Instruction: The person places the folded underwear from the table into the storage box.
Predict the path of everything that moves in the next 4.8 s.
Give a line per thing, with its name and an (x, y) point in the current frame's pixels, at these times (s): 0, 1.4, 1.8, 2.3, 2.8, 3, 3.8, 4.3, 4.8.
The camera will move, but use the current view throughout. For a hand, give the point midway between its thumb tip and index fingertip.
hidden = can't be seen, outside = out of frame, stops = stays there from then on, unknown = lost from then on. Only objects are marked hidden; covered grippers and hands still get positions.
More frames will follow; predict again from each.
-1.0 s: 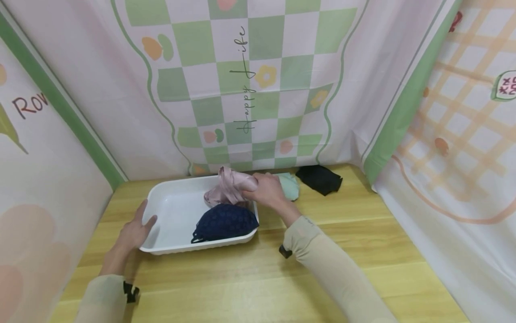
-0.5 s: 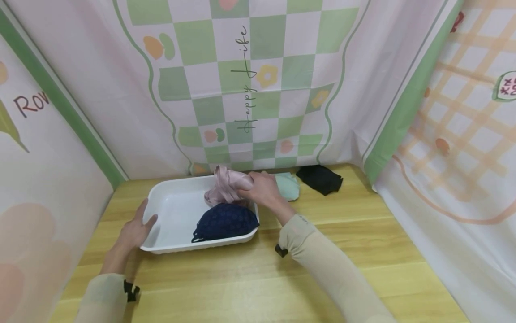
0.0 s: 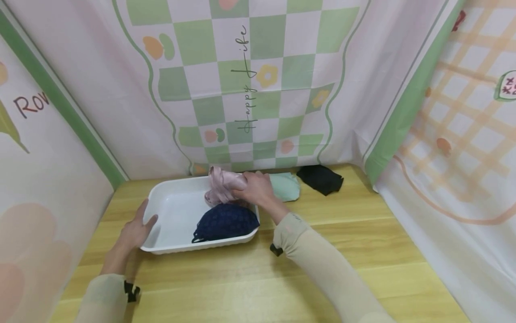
right hand: (248, 185) (240, 187) (244, 185) (247, 181) (251, 179) (252, 178) (260, 176) (265, 174) (273, 174)

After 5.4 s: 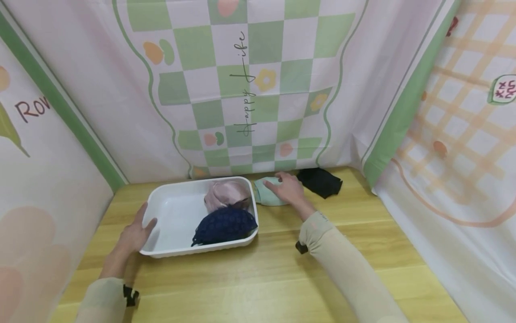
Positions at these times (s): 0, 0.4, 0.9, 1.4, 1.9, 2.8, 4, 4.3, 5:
mint green underwear: (270, 192) (270, 192) (270, 192) (270, 192) (271, 190) (271, 191) (271, 186) (271, 185) (268, 176)
right hand: (281, 178) (285, 179) (288, 180) (289, 181) (290, 187) (292, 193) (292, 194) (291, 192) (286, 182)

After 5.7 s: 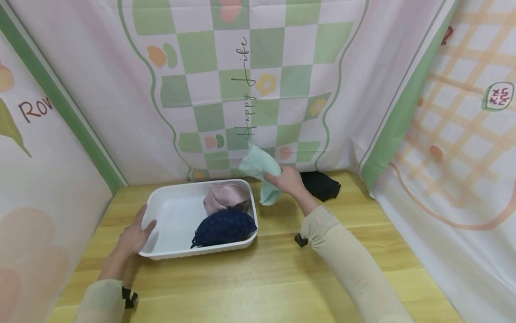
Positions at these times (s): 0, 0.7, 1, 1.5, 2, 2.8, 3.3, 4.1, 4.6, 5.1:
mint green underwear: (262, 169) (254, 162) (247, 160) (236, 159) (224, 162) (201, 166) (186, 175) (168, 182) (159, 188) (166, 198)
right hand: (281, 176) (273, 170) (267, 168) (256, 167) (246, 170) (224, 175) (211, 183) (194, 188) (185, 193) (195, 196)

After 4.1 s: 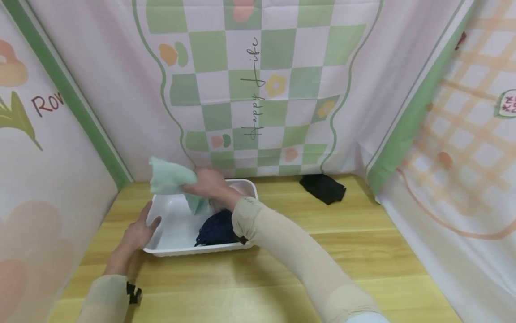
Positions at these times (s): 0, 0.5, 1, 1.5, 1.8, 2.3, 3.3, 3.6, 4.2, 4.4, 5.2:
mint green underwear: (175, 179) (166, 184) (172, 195) (185, 206) (192, 212) stops
right hand: (200, 186) (191, 190) (200, 194) (207, 199) (208, 200) (210, 194) (216, 183) (223, 180) (231, 178) (235, 178) (251, 178)

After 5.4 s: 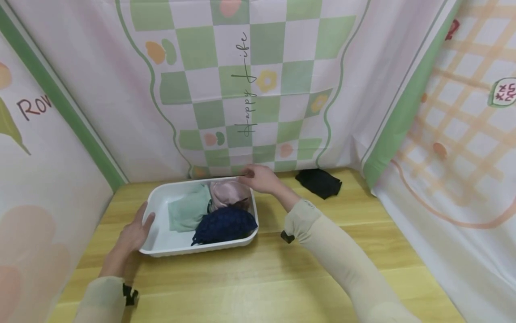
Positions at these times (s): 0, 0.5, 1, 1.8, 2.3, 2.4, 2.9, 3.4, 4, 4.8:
right hand: (249, 176) (259, 176) (268, 176) (283, 177) (293, 176) (295, 176) (303, 176) (311, 177) (320, 175) (329, 177)

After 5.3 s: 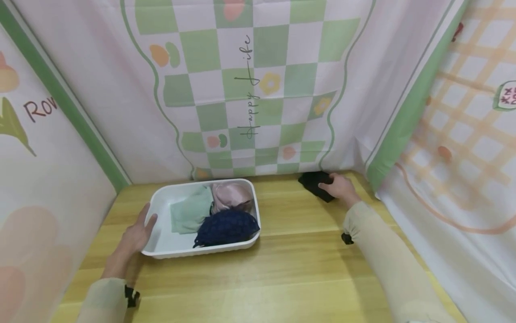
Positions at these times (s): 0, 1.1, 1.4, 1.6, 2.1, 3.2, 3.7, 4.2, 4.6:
black underwear: (317, 185) (315, 180) (314, 180) (312, 182) (308, 186) (308, 186) (293, 186) (280, 180) (273, 178)
right hand: (336, 179) (333, 186) (332, 189) (334, 192) (332, 193) (325, 191) (316, 185) (306, 180) (299, 180)

